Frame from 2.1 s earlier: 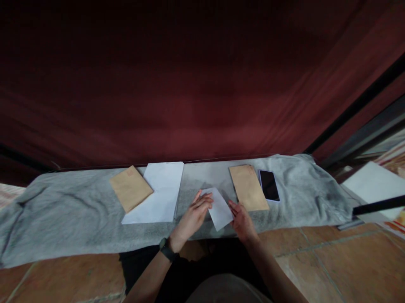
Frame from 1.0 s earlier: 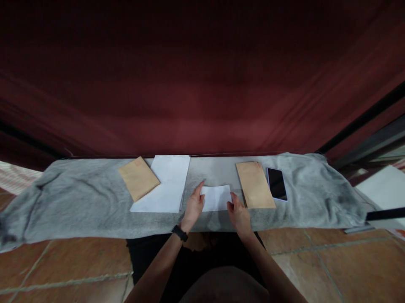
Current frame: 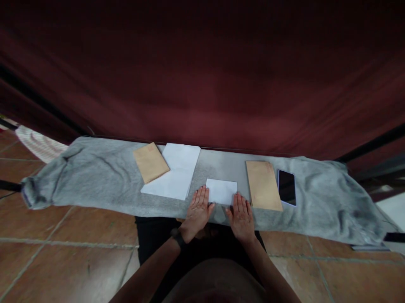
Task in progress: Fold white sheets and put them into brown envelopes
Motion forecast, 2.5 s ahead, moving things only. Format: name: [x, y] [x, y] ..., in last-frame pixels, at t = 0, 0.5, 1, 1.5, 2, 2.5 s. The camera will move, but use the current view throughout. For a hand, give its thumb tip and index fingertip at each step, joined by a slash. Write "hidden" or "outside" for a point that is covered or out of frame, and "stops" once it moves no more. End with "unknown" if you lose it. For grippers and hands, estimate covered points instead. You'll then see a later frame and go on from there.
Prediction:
folded white sheet: [221, 192] [223, 191] [222, 189] [220, 192] [222, 190] [231, 181]
left hand: [213, 204]/[210, 189] [228, 202]/[227, 188] [219, 197]/[218, 183] [209, 187]/[208, 182] [209, 191]/[209, 191] [214, 185]/[209, 180]
right hand: [227, 210]/[234, 195] [232, 211]/[235, 197] [224, 200]/[226, 187] [224, 199]/[230, 186] [215, 206]/[221, 191] [233, 186]/[227, 182]

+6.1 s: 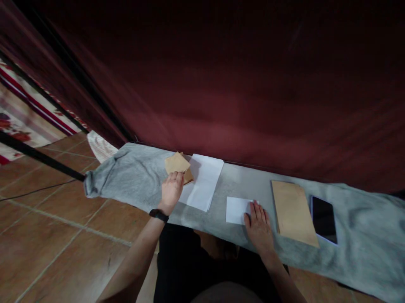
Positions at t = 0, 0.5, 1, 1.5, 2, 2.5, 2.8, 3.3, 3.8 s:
brown envelope: [177, 165] [207, 213] [223, 225] [237, 228] [247, 234] [253, 247] [253, 251] [255, 259] [253, 266]
left hand: [183, 180]/[184, 179] [226, 233]/[231, 231] [222, 246]/[235, 210] [232, 244]/[248, 216] [236, 251]/[249, 223] [240, 264]/[250, 235] [243, 270]/[251, 238] [245, 275]/[258, 248] [246, 280]/[266, 260]
right hand: [247, 217]/[250, 204] [226, 221]/[221, 218] [242, 235]/[235, 221] [249, 229]/[245, 222] [270, 235]/[267, 228] [280, 247]/[273, 243] [280, 252]/[273, 252] [276, 262]/[274, 266] [274, 271]/[264, 264]

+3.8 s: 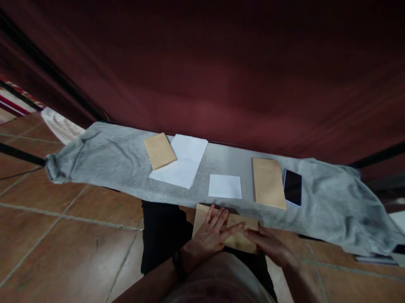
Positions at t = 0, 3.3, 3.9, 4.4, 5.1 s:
folded white sheet: [225, 186] [225, 186] [227, 183] [236, 179] [237, 191]
brown envelope: [226, 228] [219, 210] [200, 193] stops
left hand: [224, 241]/[240, 224] [203, 213]/[217, 198] [186, 201]/[188, 182] [187, 201]/[189, 181] [189, 203]/[191, 183]

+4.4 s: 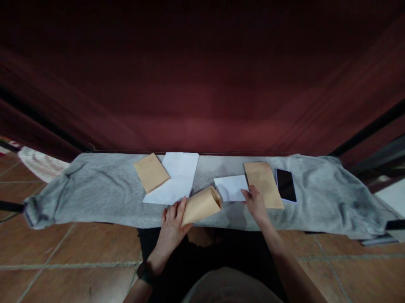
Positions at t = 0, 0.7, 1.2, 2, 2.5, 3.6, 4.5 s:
folded white sheet: [232, 188] [234, 200] [222, 201] hidden hidden hidden hidden
brown envelope: [197, 208] [198, 209] [200, 211] [201, 211] [209, 192] [227, 190] [228, 196]
left hand: [186, 220]/[185, 199] [189, 222]/[187, 200] [195, 222]/[194, 199] [197, 222]/[197, 200] [199, 209]/[186, 191] [224, 207]/[221, 199] unknown
right hand: [242, 190]/[242, 191] [246, 201]/[249, 207] [223, 207]/[220, 213] [224, 208]/[220, 204] [231, 201]/[228, 201] [242, 205]/[241, 199] [217, 192]/[216, 181]

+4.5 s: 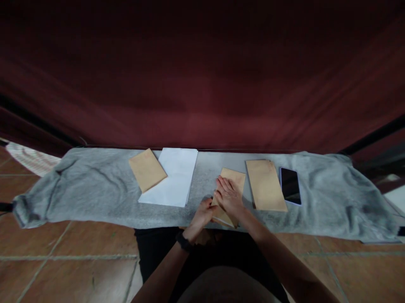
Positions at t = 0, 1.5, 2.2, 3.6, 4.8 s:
right hand: [217, 192]/[216, 180] [226, 188]/[229, 176] [227, 205]/[227, 190] [238, 210]/[232, 211] [235, 220]/[229, 214]

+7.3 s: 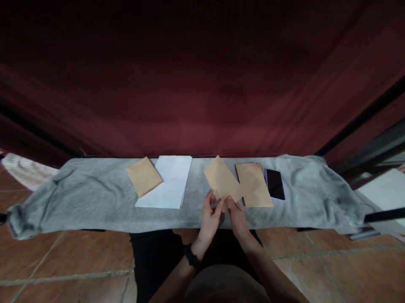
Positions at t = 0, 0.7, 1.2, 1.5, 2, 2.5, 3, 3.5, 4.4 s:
brown envelope: [223, 181] [215, 192] [215, 192] [215, 193] [215, 192] [216, 191] [215, 191] [215, 192] [217, 188]
left hand: [222, 202]/[217, 195] [207, 210]/[209, 199] [224, 192]/[224, 183] [226, 182]/[225, 173] [225, 188]/[225, 177] [225, 194]/[228, 186] [224, 212]/[229, 202] [220, 227]/[226, 216] [218, 217]/[226, 211]
right hand: [227, 198]/[221, 201] [220, 216]/[216, 206] [222, 220]/[217, 207] [223, 221]/[216, 211] [224, 221]/[216, 211] [225, 221]/[216, 213] [231, 219]/[222, 216] [232, 209]/[227, 203] [228, 186]/[229, 189]

